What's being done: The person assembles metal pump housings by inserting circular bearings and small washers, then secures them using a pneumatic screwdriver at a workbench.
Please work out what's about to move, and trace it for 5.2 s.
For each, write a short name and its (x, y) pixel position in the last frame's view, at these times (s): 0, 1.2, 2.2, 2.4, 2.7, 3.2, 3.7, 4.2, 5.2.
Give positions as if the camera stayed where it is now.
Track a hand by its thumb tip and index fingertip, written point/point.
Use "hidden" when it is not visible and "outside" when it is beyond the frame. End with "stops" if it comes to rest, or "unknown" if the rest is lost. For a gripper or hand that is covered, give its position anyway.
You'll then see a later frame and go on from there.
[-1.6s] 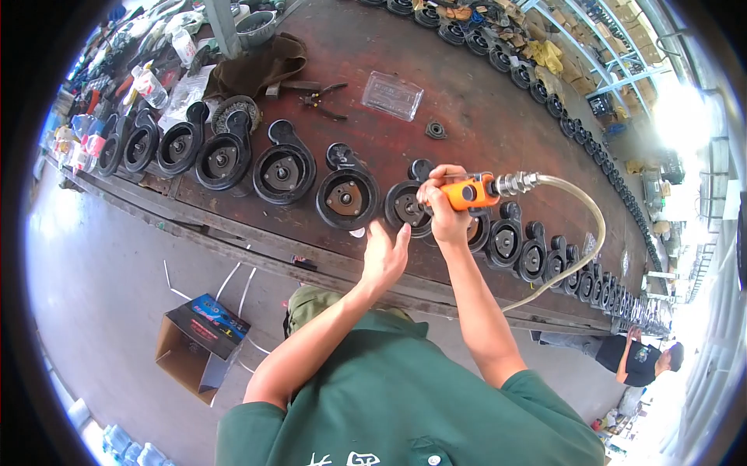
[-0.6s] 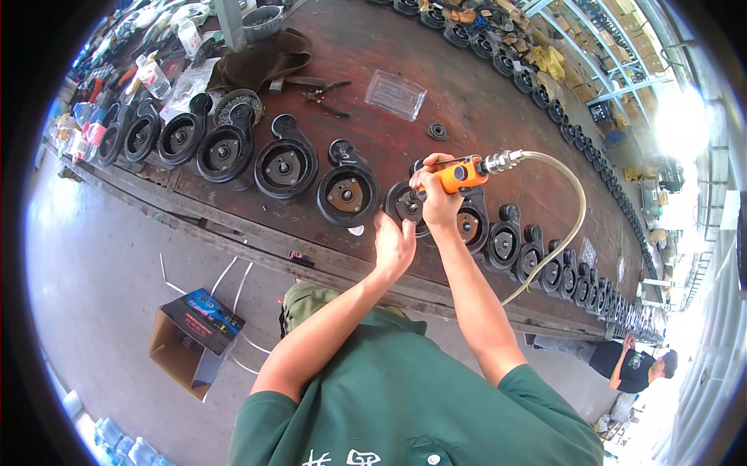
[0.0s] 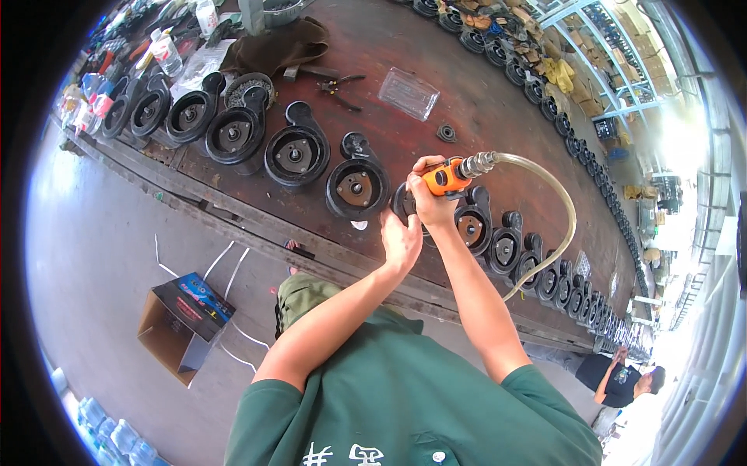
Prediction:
orange pneumatic screwdriver: (446, 178) (459, 228) (486, 233) (486, 228) (469, 222) (463, 211) (466, 209) (485, 190) (486, 180)
right hand: (410, 176)/(420, 165) (428, 205)/(438, 193) (459, 215)/(466, 205) (458, 212)/(465, 202) (437, 213)/(443, 201) (428, 206)/(434, 200) (430, 204)/(438, 198) (452, 186)/(458, 180) (455, 172)/(461, 164)

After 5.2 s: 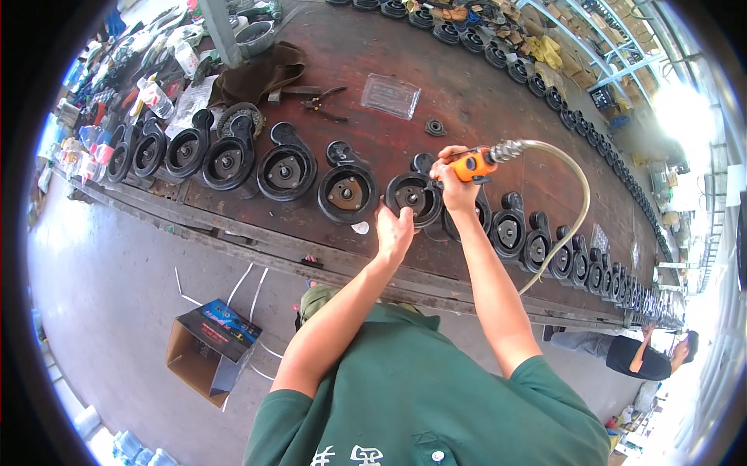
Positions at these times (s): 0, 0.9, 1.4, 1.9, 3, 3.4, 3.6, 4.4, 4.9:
orange pneumatic screwdriver: (473, 164) (458, 195) (542, 264) (534, 241) (526, 201) (533, 202) (531, 202) (529, 199) (515, 190)
brown triangular metal plate: hidden (484, 221) (479, 218) (467, 216) (462, 219) stops
left hand: (408, 206)/(397, 195) (393, 205)/(388, 194) (455, 225)/(466, 207) (448, 225)/(460, 201) (449, 225)/(451, 210) stops
right hand: (441, 163)/(445, 153) (439, 180)/(442, 173) (521, 244)/(529, 236) (513, 221)/(521, 215) (501, 191)/(508, 182) (507, 190)/(514, 184) (505, 189)/(514, 183) (503, 187)/(510, 182) (490, 183)/(496, 178)

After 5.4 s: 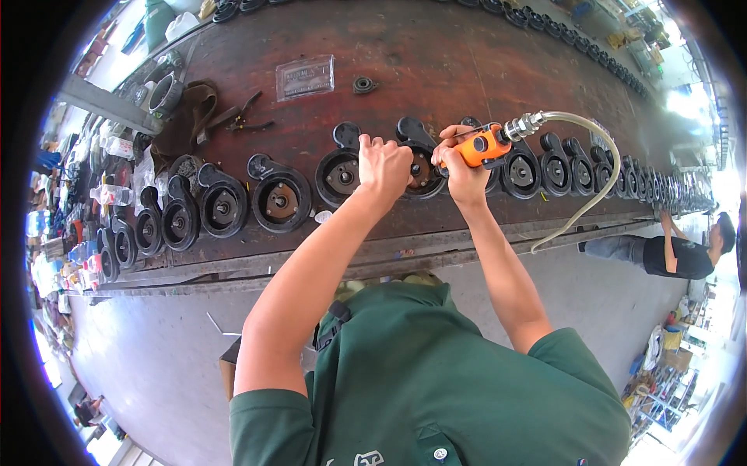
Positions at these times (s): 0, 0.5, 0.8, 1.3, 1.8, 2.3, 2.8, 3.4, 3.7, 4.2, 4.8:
orange pneumatic screwdriver: (482, 146) (472, 153) (467, 155) (470, 146) (449, 134) (445, 133) (428, 130) (424, 131) (447, 141) (482, 156) (468, 157)
left hand: (405, 180)/(399, 167) (406, 180)/(400, 167) (406, 180)/(399, 168) (424, 199)/(404, 178) (412, 181)/(397, 181) stops
right hand: (443, 147)/(445, 134) (438, 153)/(441, 140) (429, 156)/(437, 146) (429, 144)/(434, 132) (410, 138)/(413, 124) (407, 139)/(410, 127) (394, 141)/(398, 131) (390, 141)/(396, 129) (408, 142)/(413, 128) (447, 153)/(449, 141) (432, 158)/(437, 147)

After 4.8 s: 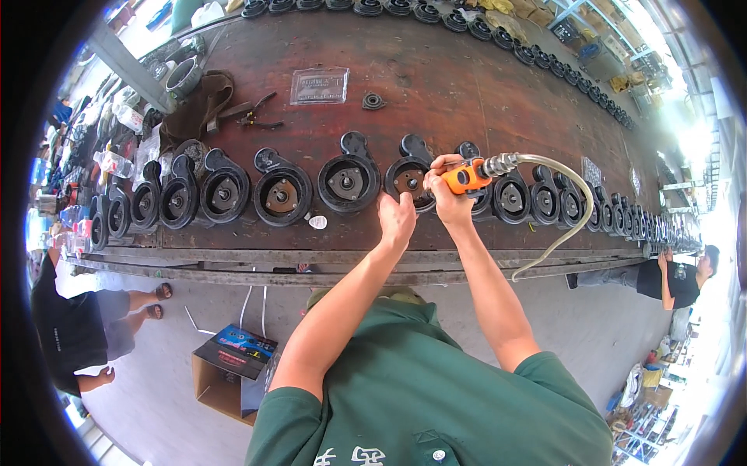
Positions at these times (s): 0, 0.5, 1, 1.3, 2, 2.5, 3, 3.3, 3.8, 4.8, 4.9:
orange pneumatic screwdriver: (466, 177) (459, 174) (479, 142) (471, 141) (467, 140) (555, 241) (566, 217) (559, 204) (532, 187) (522, 166) (522, 166)
left hand: (406, 193)/(394, 186) (405, 192)/(389, 185) (406, 193)/(392, 187) (405, 193)/(391, 188) (402, 190)/(392, 189) (455, 220)/(457, 215) (450, 191)/(457, 170) (449, 200)/(454, 172) (453, 203)/(459, 179) (450, 199)/(447, 187) (450, 200)/(447, 187)
right hand: (432, 174)/(438, 165) (427, 172)/(434, 164) (445, 143)/(450, 131) (439, 140)/(444, 130) (431, 135)/(439, 125) (527, 213)/(538, 205) (541, 203)/(549, 194) (534, 191)/(541, 181) (503, 173)/(510, 165) (493, 156)/(500, 149) (493, 156)/(500, 149)

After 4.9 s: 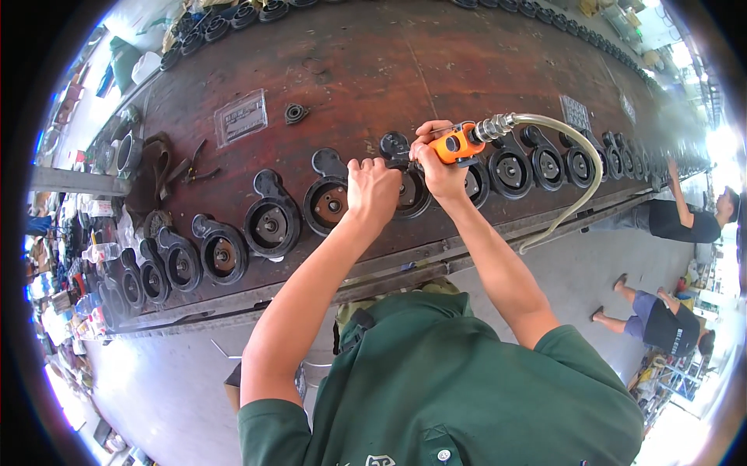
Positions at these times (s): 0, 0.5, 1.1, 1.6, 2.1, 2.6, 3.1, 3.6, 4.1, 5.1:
orange pneumatic screwdriver: (456, 144) (451, 144) (458, 140) (450, 143) (438, 137) (459, 138) (458, 135) (455, 139) (442, 141) (459, 169)
right hand: (415, 144)/(421, 133) (413, 148)/(419, 135) (417, 142)/(423, 131) (411, 146)/(417, 134) (402, 143)/(410, 129) (419, 140)/(424, 128) (419, 139)/(423, 128) (416, 142)/(421, 131) (407, 146)/(413, 135) (421, 172)/(425, 160)

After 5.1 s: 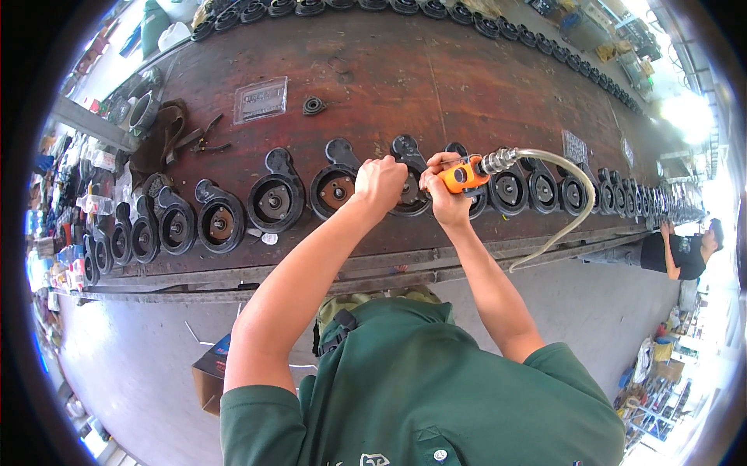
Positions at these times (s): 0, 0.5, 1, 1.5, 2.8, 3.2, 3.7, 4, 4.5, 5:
orange pneumatic screwdriver: (462, 176) (464, 176) (447, 184) (457, 162) (430, 152) (416, 153) (414, 152) (413, 148) (466, 166) (447, 182)
left hand: (394, 196)/(391, 183) (392, 188)/(394, 184) (394, 189)/(392, 183) (404, 214)/(390, 215) (398, 197)/(387, 204) stops
right hand: (427, 174)/(432, 163) (427, 175)/(433, 164) (414, 183)/(419, 173) (418, 161)/(422, 148) (392, 159)/(395, 148) (382, 165)/(385, 153) (380, 166)/(386, 150) (380, 163)/(385, 148) (428, 168)/(429, 154) (415, 184)/(419, 174)

